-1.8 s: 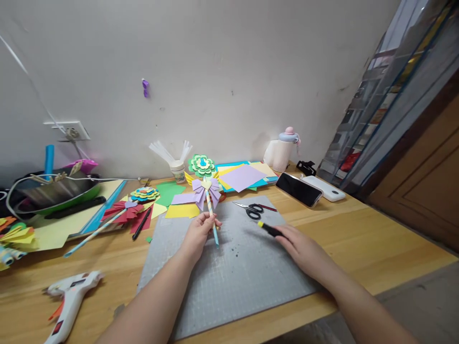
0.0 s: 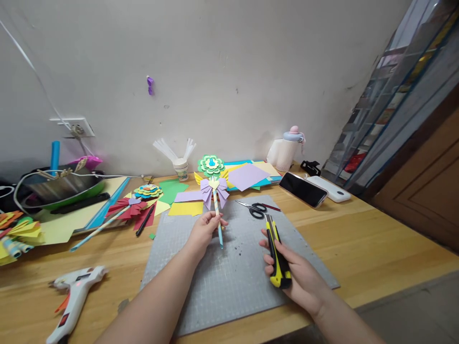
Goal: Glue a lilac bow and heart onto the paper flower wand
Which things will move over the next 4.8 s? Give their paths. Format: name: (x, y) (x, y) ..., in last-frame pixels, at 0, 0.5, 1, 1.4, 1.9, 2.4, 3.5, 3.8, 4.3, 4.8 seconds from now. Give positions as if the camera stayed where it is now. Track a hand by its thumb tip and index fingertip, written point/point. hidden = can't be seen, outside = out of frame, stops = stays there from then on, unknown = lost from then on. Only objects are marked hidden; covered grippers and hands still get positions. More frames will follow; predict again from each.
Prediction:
green paper flower wand with lilac bow: (214, 191) (214, 191) (215, 191) (207, 187) (216, 184) (215, 186) (219, 189) (223, 187) (227, 186) (228, 185)
black and yellow utility knife: (276, 251) (298, 235) (312, 232) (320, 230) stops
blue and yellow paper flower wand with red bow: (129, 207) (129, 207) (129, 207) (129, 207) (129, 207) (129, 207) (129, 207) (129, 207) (129, 207) (152, 201)
right hand: (274, 241)/(268, 232) (291, 235)/(294, 207) (277, 221)/(268, 211) (218, 217)/(216, 219) (218, 226)/(215, 226) (219, 227)/(219, 229) (217, 232)/(215, 228) (217, 232)/(216, 227) (221, 226)/(222, 218) (222, 226)/(224, 217)

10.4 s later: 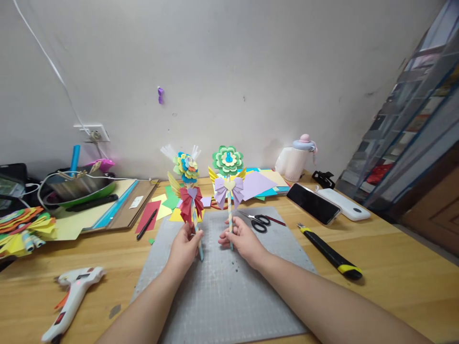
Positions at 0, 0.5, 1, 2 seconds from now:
green paper flower wand with lilac bow: (229, 192) (230, 189) (205, 201) (204, 216)
blue and yellow paper flower wand with red bow: (191, 201) (192, 202) (196, 216) (197, 229)
left hand: (205, 229)/(199, 228) (206, 229)/(202, 229) (217, 238)/(213, 238) (222, 241)/(218, 252)
right hand: (222, 232)/(227, 224) (222, 230)/(224, 220) (214, 243)/(211, 242) (220, 239)/(213, 235)

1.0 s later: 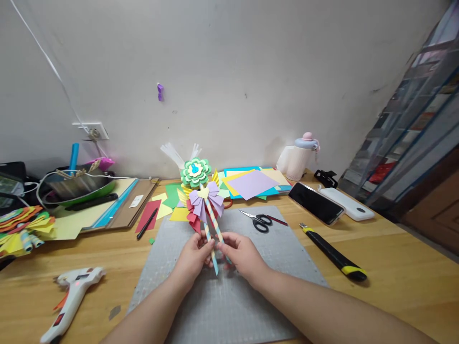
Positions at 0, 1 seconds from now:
green paper flower wand with lilac bow: (206, 201) (205, 216)
blue and yellow paper flower wand with red bow: (196, 216) (198, 229)
left hand: (219, 238)/(214, 238) (223, 242)/(219, 252)

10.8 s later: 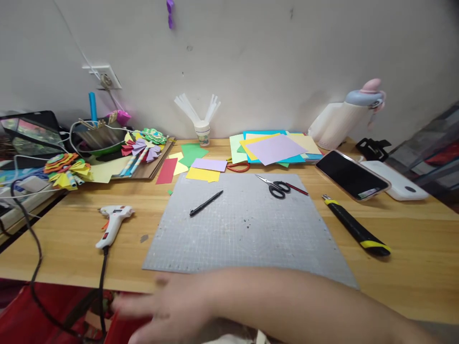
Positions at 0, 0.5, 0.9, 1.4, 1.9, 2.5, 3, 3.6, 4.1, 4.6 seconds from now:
white hot glue gun: (114, 222) (112, 223) (101, 222) (89, 220) stops
black pen: (207, 203) (204, 205) (204, 207) (217, 204) (231, 203) (231, 196) (237, 190) (249, 168) stops
lilac paper strip: (209, 164) (209, 164) (209, 164) (209, 164) (209, 164) (208, 171) (203, 202) (212, 196) (229, 187) (222, 188)
right hand: outside/(125, 302) (215, 207)/(206, 200) (213, 208)/(206, 205) (224, 202)/(222, 203) (242, 195)/(231, 202) (236, 196)/(228, 198) (248, 185)/(237, 189) (217, 201)/(220, 207) (231, 195)/(230, 196) (227, 197)/(220, 190)

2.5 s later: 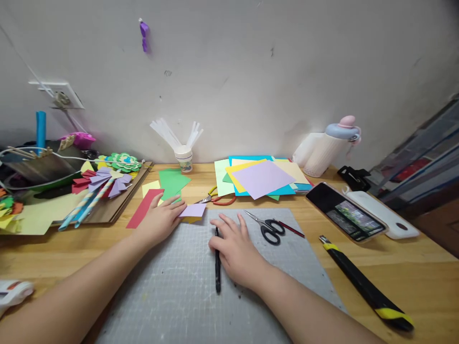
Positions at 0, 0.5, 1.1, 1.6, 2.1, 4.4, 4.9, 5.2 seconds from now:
black pen: (217, 260) (226, 246) (239, 225) stops
lilac paper strip: (189, 210) (181, 265) (193, 255) (215, 237) (205, 245) (213, 283) (212, 284) (214, 278)
red paper strip: (145, 207) (145, 207) (145, 207) (146, 209) hidden (195, 261) (195, 261) (196, 255)
green paper scrap: (173, 182) (173, 182) (173, 182) (173, 182) (173, 182) (162, 168) (175, 178) (175, 178)
left hand: (182, 216)/(190, 209) (191, 250)/(189, 238) (174, 235)/(174, 225) (147, 218)/(140, 217) unknown
right hand: (224, 249)/(214, 254) (238, 231)/(225, 237) (199, 266)/(203, 273) (218, 250)/(217, 251) (213, 261)/(204, 248) (202, 261)/(198, 253) (203, 262)/(197, 252) (205, 255)/(201, 246)

